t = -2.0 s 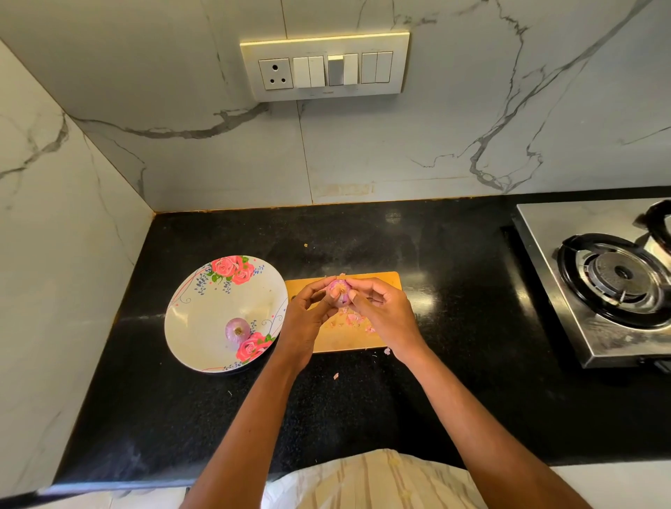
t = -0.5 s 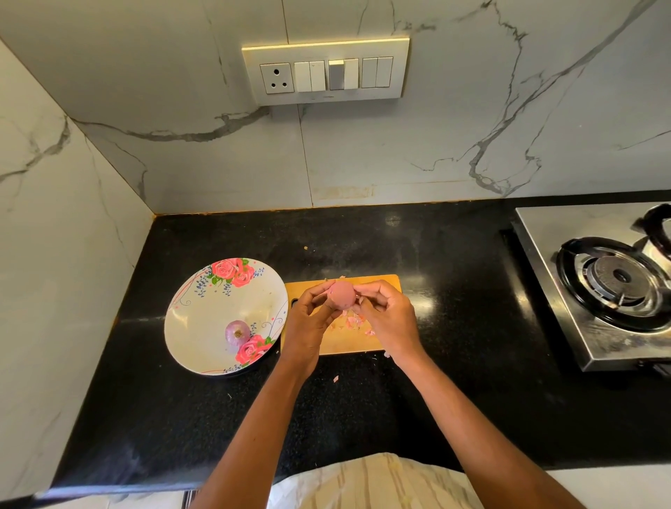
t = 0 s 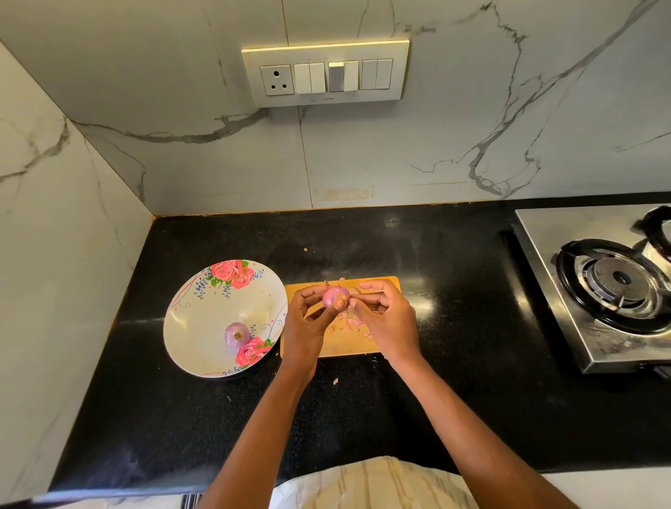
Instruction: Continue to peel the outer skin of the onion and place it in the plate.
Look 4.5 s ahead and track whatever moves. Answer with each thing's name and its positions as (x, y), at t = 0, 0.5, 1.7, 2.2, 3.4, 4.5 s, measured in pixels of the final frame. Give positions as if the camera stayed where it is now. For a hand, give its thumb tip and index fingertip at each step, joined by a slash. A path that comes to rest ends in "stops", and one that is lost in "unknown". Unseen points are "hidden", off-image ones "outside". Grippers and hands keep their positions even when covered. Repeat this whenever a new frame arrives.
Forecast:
left hand: (343, 302)/(327, 288) (344, 300)/(328, 288) (337, 302)/(331, 288) (338, 303)/(328, 287) (331, 297)/(328, 286) (327, 304)/(329, 288)

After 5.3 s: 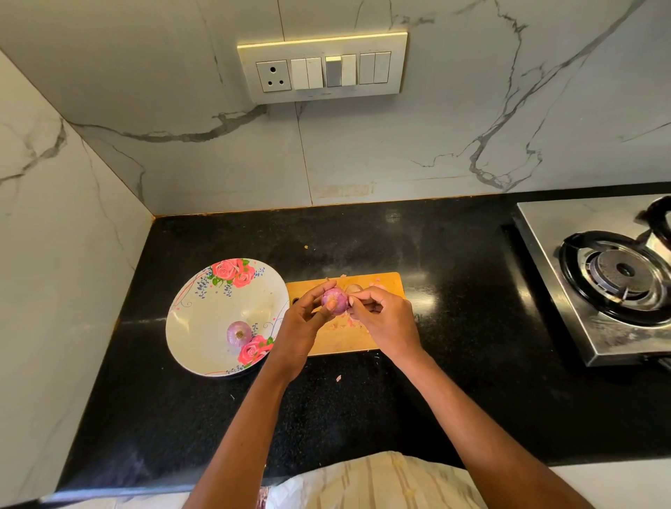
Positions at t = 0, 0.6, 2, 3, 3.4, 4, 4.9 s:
right hand: (351, 303)/(348, 301) (350, 303)/(349, 297) (363, 293)/(366, 290) (352, 299)/(349, 291) (351, 296)/(353, 286) (364, 299)/(362, 295) (350, 301)/(348, 289)

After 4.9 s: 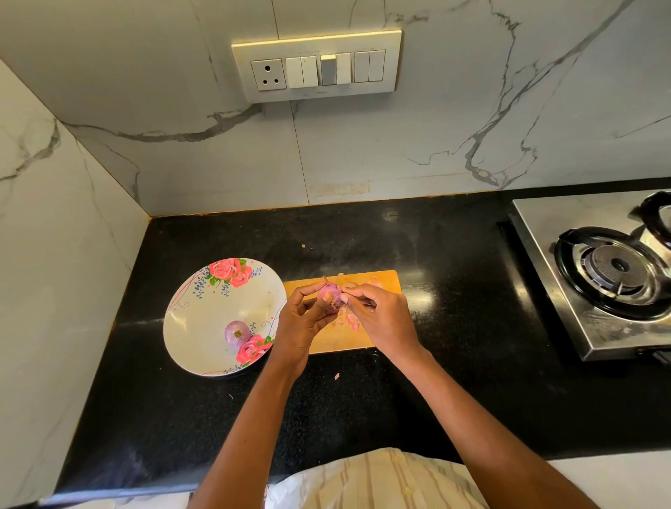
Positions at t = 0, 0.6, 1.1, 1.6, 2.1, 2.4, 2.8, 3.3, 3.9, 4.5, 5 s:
right hand: (347, 299)/(346, 287) (344, 296)/(344, 286) (355, 290)/(361, 287) (342, 296)/(339, 284) (347, 297)/(344, 292) (345, 300)/(342, 293) (351, 291)/(346, 289) (348, 294)/(350, 288) (344, 295)/(341, 285) (347, 297)/(344, 287) (360, 287)/(357, 280)

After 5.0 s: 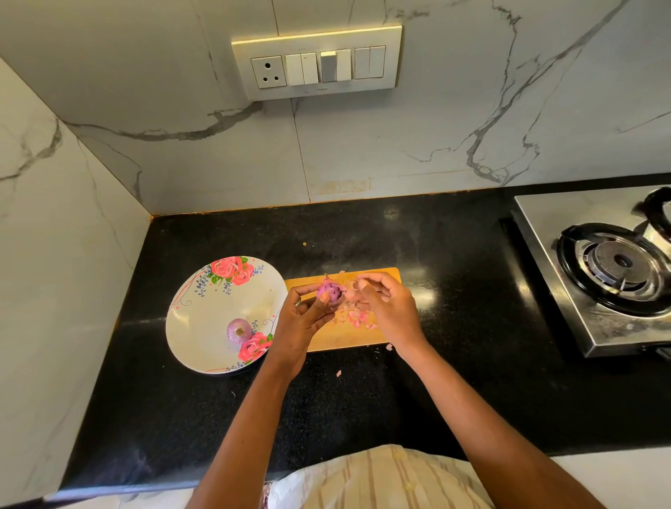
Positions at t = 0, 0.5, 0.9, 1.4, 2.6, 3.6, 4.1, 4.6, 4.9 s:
right hand: (361, 284)/(358, 277) (358, 281)/(357, 276) (369, 286)/(366, 284) (344, 294)/(341, 286) (355, 295)/(353, 286) (342, 293)/(340, 285) (366, 294)/(361, 290) (345, 293)/(342, 285) (350, 293)/(346, 288)

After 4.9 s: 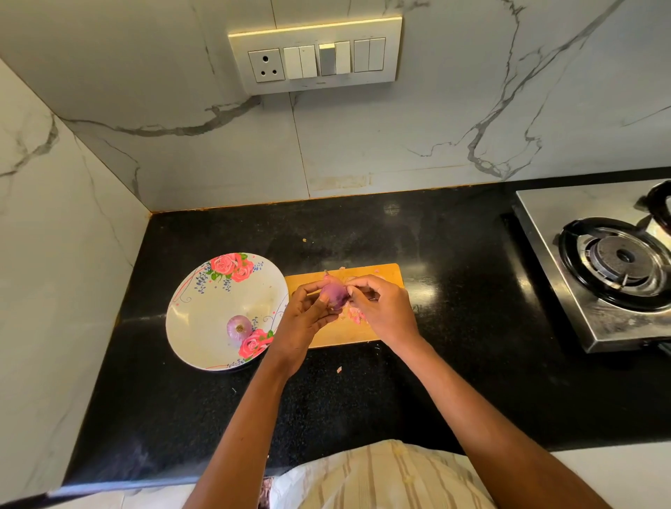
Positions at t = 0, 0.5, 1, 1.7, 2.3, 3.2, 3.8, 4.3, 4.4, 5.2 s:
right hand: (350, 289)/(346, 284) (348, 287)/(347, 281) (369, 290)/(363, 291) (340, 297)/(337, 282) (339, 298)/(337, 285) (345, 289)/(341, 278) (352, 290)/(349, 285) (350, 292)/(348, 282) (338, 292)/(337, 276) (344, 288)/(345, 277)

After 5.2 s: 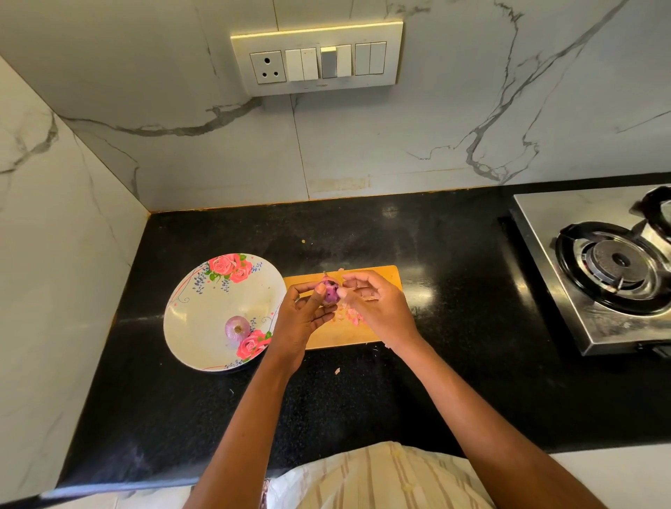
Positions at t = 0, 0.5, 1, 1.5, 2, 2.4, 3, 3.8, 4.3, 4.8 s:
right hand: (343, 290)/(344, 278) (363, 287)/(362, 286) (339, 296)/(337, 281) (349, 293)/(340, 286) (355, 288)/(356, 281) (335, 297)/(340, 278) (336, 294)/(335, 283) (355, 290)/(350, 285) (351, 288)/(352, 283) (340, 291)/(336, 280)

